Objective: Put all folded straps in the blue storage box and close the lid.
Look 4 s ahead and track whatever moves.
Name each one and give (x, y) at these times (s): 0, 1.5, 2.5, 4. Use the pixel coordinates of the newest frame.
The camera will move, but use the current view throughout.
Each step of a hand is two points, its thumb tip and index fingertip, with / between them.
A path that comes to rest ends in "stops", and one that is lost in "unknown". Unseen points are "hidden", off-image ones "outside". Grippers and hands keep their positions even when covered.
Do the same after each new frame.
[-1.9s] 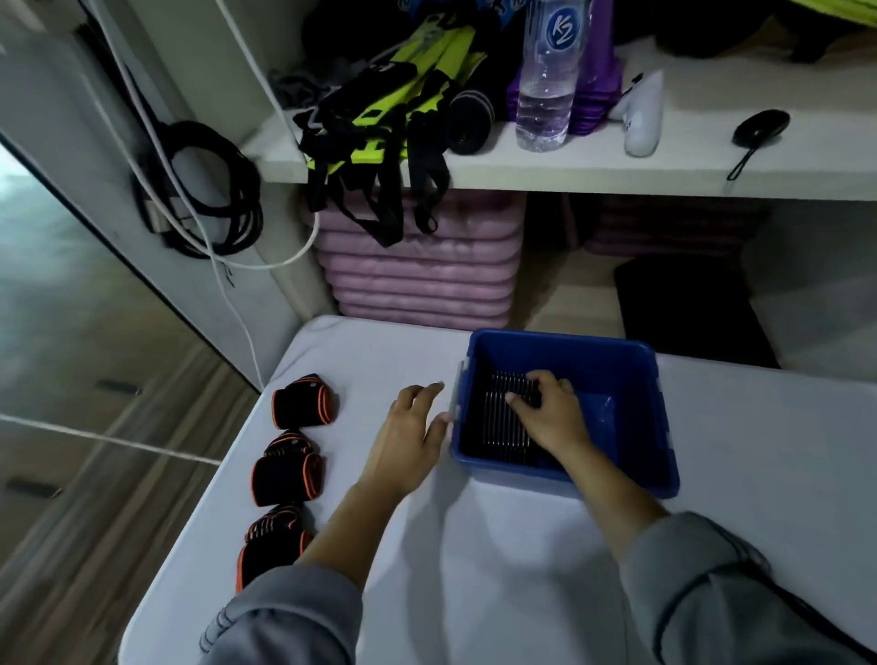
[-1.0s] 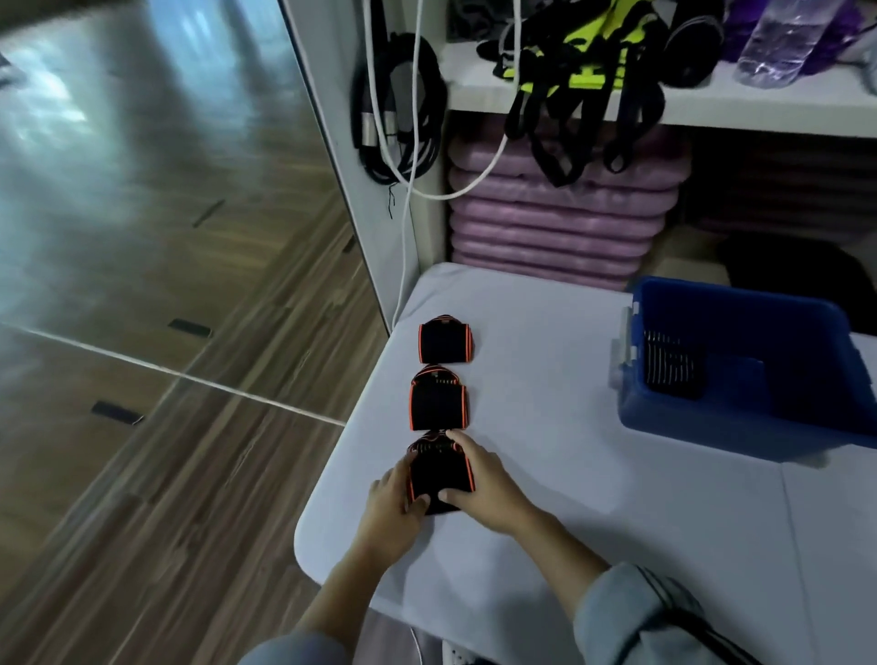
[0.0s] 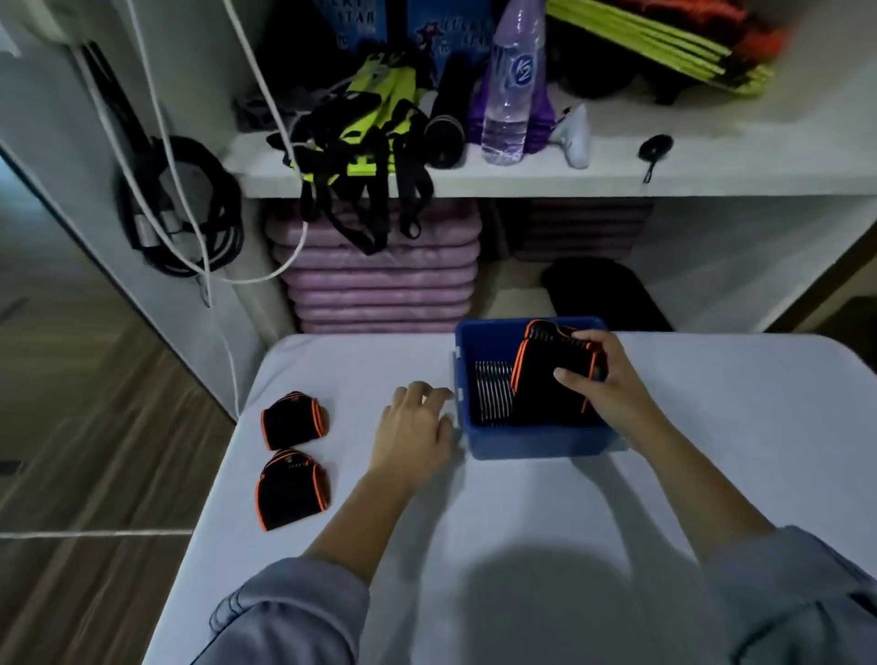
black folded strap with orange trim: (555, 374) (556, 421) stops
black folded strap with orange trim: (292, 488) (292, 488) (302, 476) (542, 379)
left hand: (444, 413)/(449, 388) (370, 419)/(374, 406) (277, 490)/(265, 461) (479, 365)/(464, 330)
right hand: (555, 371)/(570, 338) (464, 352)/(454, 339) (312, 484)/(306, 453) (546, 379)/(533, 358)

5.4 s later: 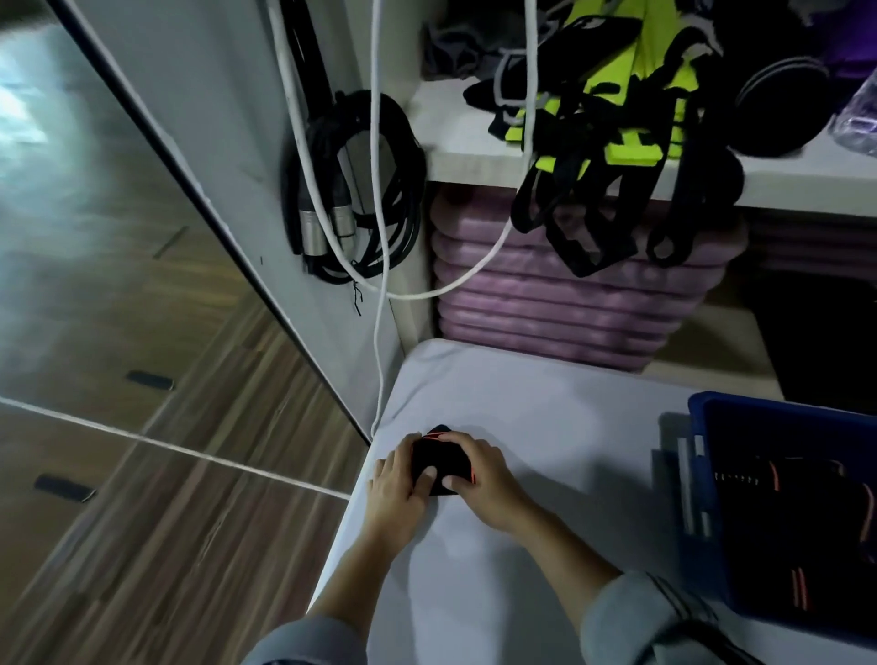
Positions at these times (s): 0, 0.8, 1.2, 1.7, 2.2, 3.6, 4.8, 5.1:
black folded strap with orange trim: (441, 462) outside outside outside outside hidden hidden hidden
left hand: (429, 465)/(422, 430) (736, 489)/(730, 437) (742, 483)/(714, 417) (735, 487)/(715, 416) outside unknown
right hand: (448, 479)/(436, 435) outside outside/(857, 477) (866, 559)/outside outside unknown

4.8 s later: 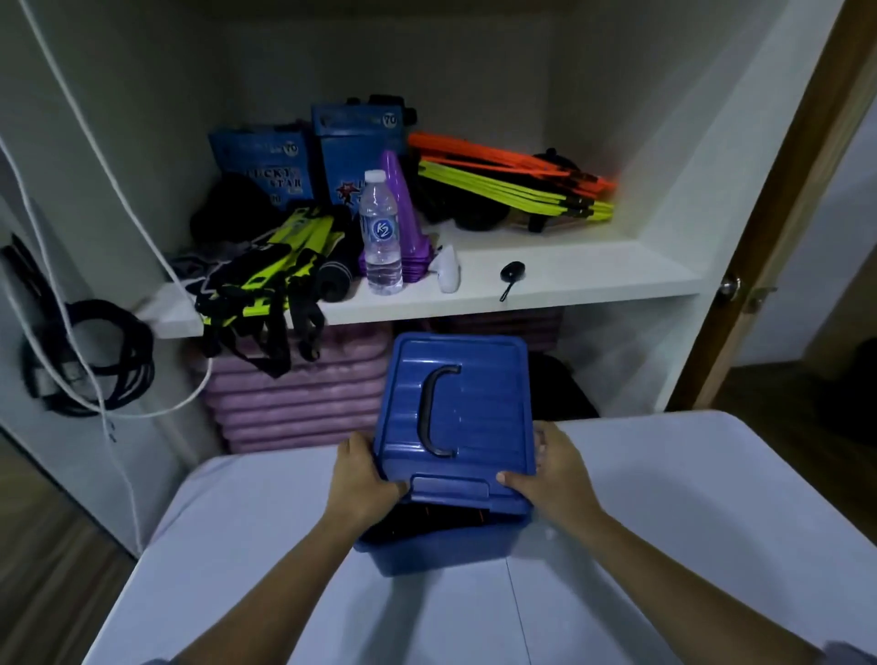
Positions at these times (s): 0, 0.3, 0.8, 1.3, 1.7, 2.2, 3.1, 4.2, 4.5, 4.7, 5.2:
blue box lid with black handle: (456, 418) (442, 468) (441, 462) (434, 471) (436, 475) stops
left hand: (413, 490)/(384, 461) (382, 517)/(367, 474) (390, 485)/(378, 472) (388, 488)/(376, 468) (387, 483)/(382, 462) (422, 468)/(412, 440) (468, 470)/(449, 435) (367, 490)/(354, 459) (362, 492)/(343, 453) (350, 475)/(355, 459) (367, 478)/(367, 453)
right hand: (500, 478)/(520, 431) (468, 531)/(484, 473) (458, 504)/(468, 463) (450, 484)/(453, 449) (452, 487)/(460, 450) (492, 457)/(493, 430) (507, 451)/(506, 439) (415, 478)/(420, 451) (414, 478)/(419, 453) (409, 479)/(418, 454) (415, 474)/(419, 453)

